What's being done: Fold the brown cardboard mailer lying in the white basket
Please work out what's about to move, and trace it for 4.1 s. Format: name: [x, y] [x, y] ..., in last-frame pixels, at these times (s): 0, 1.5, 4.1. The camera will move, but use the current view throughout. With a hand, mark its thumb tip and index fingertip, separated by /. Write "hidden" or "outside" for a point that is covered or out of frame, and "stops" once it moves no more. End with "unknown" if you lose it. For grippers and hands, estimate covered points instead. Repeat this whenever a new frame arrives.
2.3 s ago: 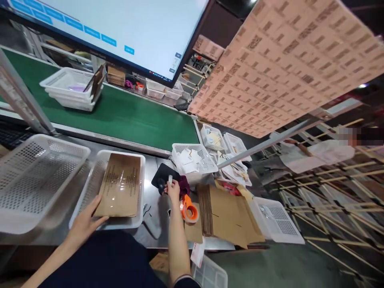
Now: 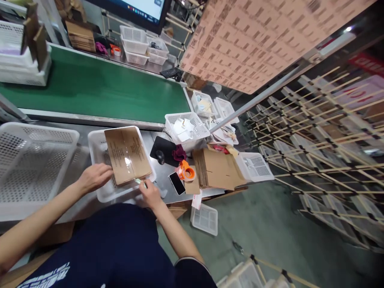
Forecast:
brown cardboard mailer box: [127, 154] [118, 155] [115, 162]
small utility knife: [140, 182] [123, 125] [117, 145]
left hand: [113, 175]/[114, 175] [105, 143]/[105, 135] [111, 131]/[110, 131]
right hand: [142, 186]/[138, 183] [119, 126]/[122, 128] [118, 154]/[121, 150]

